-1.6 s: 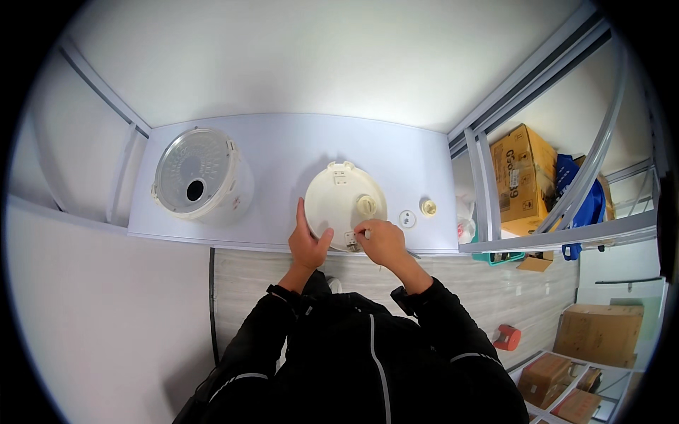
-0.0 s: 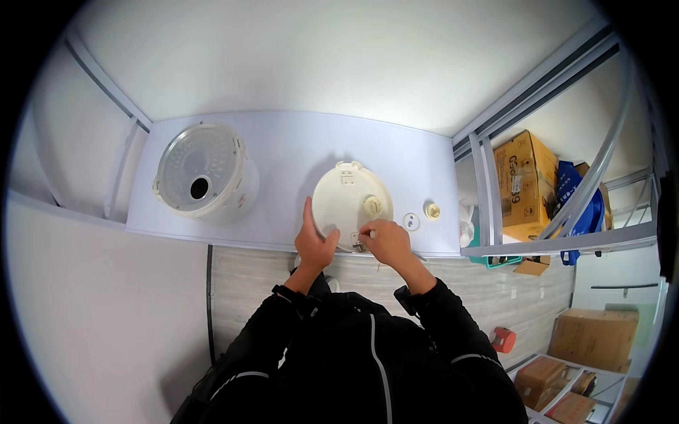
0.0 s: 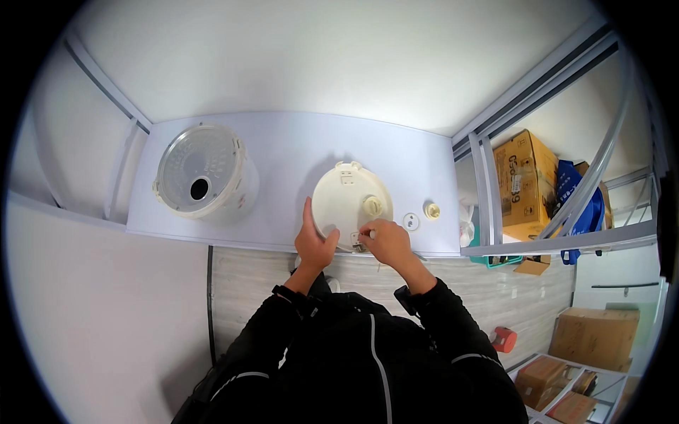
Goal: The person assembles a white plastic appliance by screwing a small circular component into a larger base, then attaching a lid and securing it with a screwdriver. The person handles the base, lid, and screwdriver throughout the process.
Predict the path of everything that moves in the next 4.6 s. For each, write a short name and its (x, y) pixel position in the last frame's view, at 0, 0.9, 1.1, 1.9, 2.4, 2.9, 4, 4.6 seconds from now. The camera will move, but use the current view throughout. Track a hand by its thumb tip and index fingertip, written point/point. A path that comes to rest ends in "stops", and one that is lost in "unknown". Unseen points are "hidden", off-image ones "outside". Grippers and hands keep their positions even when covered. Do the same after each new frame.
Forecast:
red and black screwdriver with white cap: (371, 234) (397, 229) (394, 230) (391, 227) (390, 226) (385, 230) (395, 231) (396, 234)
left hand: (334, 230)/(306, 199) (324, 231)/(304, 198) (325, 231)/(304, 199) (325, 232)/(304, 199) (324, 230)/(302, 198) (334, 222)/(307, 205) (353, 231)/(315, 196) (355, 231)/(318, 196)
right hand: (360, 238)/(363, 233) (393, 236)/(405, 213) (390, 236)/(403, 214) (384, 232)/(399, 210) (377, 232)/(401, 207) (381, 236)/(392, 212) (391, 234)/(411, 217) (402, 238)/(415, 220)

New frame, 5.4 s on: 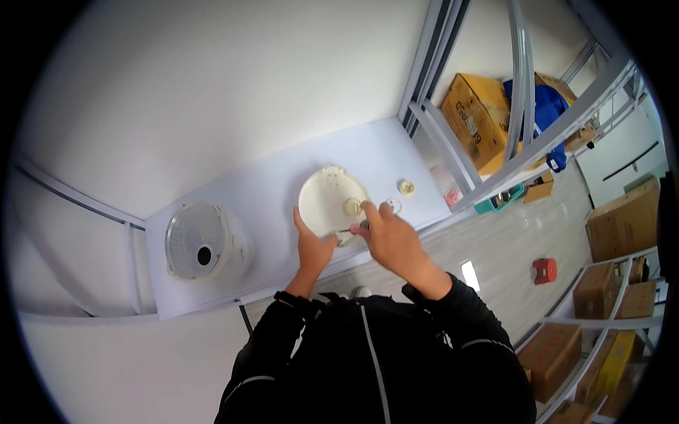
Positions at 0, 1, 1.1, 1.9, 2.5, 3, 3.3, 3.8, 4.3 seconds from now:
red and black screwdriver with white cap: (361, 228) (358, 234) (357, 232) (368, 223) (405, 217) (395, 211) (394, 208) (383, 219) (351, 237)
left hand: (333, 233)/(294, 207) (332, 236)/(294, 208) (332, 236)/(293, 208) (336, 234)/(294, 210) (344, 234)/(303, 211) (344, 237)/(301, 216) (343, 237)/(300, 215) (345, 237)/(303, 214) (348, 239)/(301, 222)
right hand: (358, 230)/(367, 207) (354, 236)/(365, 220) (352, 239)/(362, 223) (362, 231)/(372, 208) (397, 221)/(403, 214) (391, 215)/(395, 208) (390, 212)/(395, 206) (375, 223)/(378, 215) (347, 243)/(347, 233)

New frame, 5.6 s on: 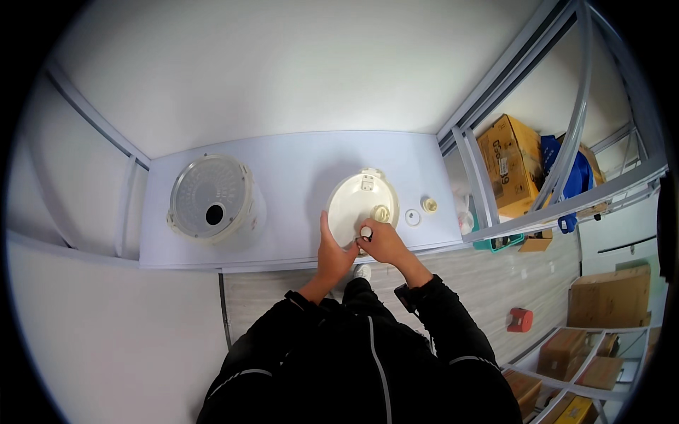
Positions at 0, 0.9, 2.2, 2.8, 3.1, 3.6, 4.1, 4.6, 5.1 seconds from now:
red and black screwdriver with white cap: (365, 233) (366, 229) (367, 232) (368, 236) (365, 238) (365, 237) (366, 237) (396, 229) (386, 233)
right hand: (359, 240)/(361, 230) (360, 237)/(360, 228) (358, 236)/(363, 228) (359, 237)/(361, 232) (359, 241)/(360, 233) (358, 240)/(359, 234) (357, 239)/(360, 233) (391, 217)/(402, 212) (382, 227)/(394, 219)

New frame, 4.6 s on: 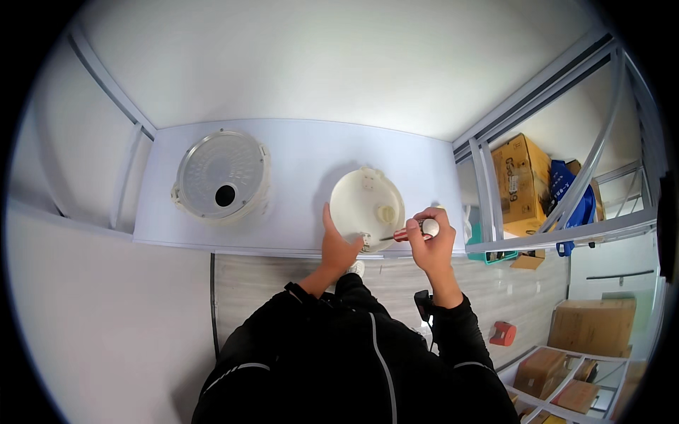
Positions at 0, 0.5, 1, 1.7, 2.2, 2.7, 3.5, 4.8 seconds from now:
red and black screwdriver with white cap: (411, 232) (400, 235) (396, 235) (394, 235) (394, 235) (392, 233) (393, 231) (401, 239)
right hand: (407, 220)/(418, 217) (397, 228)/(409, 222) (390, 229)/(404, 222) (389, 228)/(401, 223) (386, 231)/(398, 224) (385, 229)/(397, 221) (390, 231)/(403, 211) (402, 235)/(420, 215)

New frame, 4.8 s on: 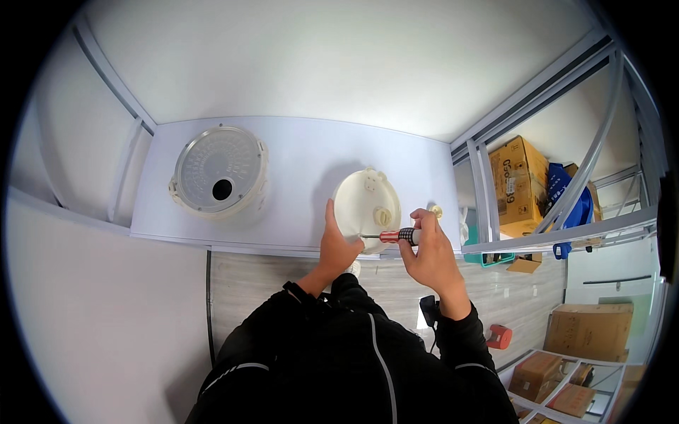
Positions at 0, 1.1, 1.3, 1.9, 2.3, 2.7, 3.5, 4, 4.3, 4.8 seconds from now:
right hand: (398, 233)/(416, 213) (400, 237)/(413, 220) (388, 237)/(405, 213) (397, 237)/(413, 219) (395, 237)/(410, 225) (392, 237)/(411, 219) (388, 242)/(405, 213) (385, 242)/(404, 218) (385, 239)/(404, 218) (387, 234)/(406, 226)

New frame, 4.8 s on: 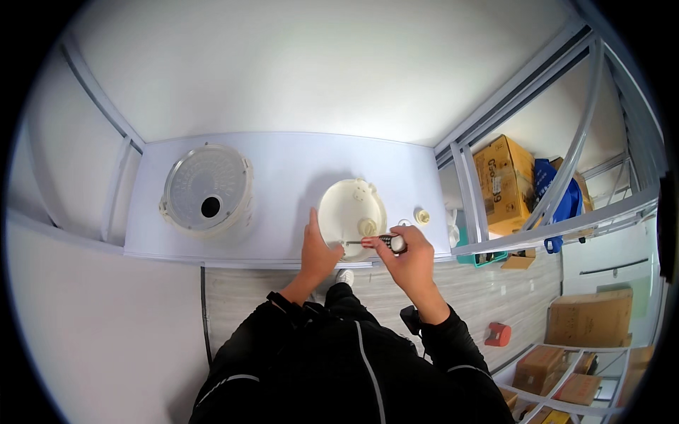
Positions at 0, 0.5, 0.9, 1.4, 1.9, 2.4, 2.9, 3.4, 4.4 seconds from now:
red and black screwdriver with white cap: (381, 243) (419, 232) (430, 236) (444, 239) (411, 236) (402, 232) (404, 233) (367, 247) (367, 247)
left hand: (338, 245)/(310, 208) (314, 224)/(309, 198) (362, 247)/(363, 224) (350, 244)/(344, 223) (356, 252)/(356, 227) (353, 254)/(356, 227) (354, 257)/(358, 227) (359, 254)/(362, 227) (360, 257)/(364, 227)
right hand: (374, 242)/(392, 232) (416, 229)/(434, 221) (429, 233)/(446, 225) (445, 233)/(455, 224) (406, 236)/(409, 232) (398, 230)/(398, 228) (396, 230)/(397, 228) (364, 247)/(363, 243) (364, 246)/(360, 242)

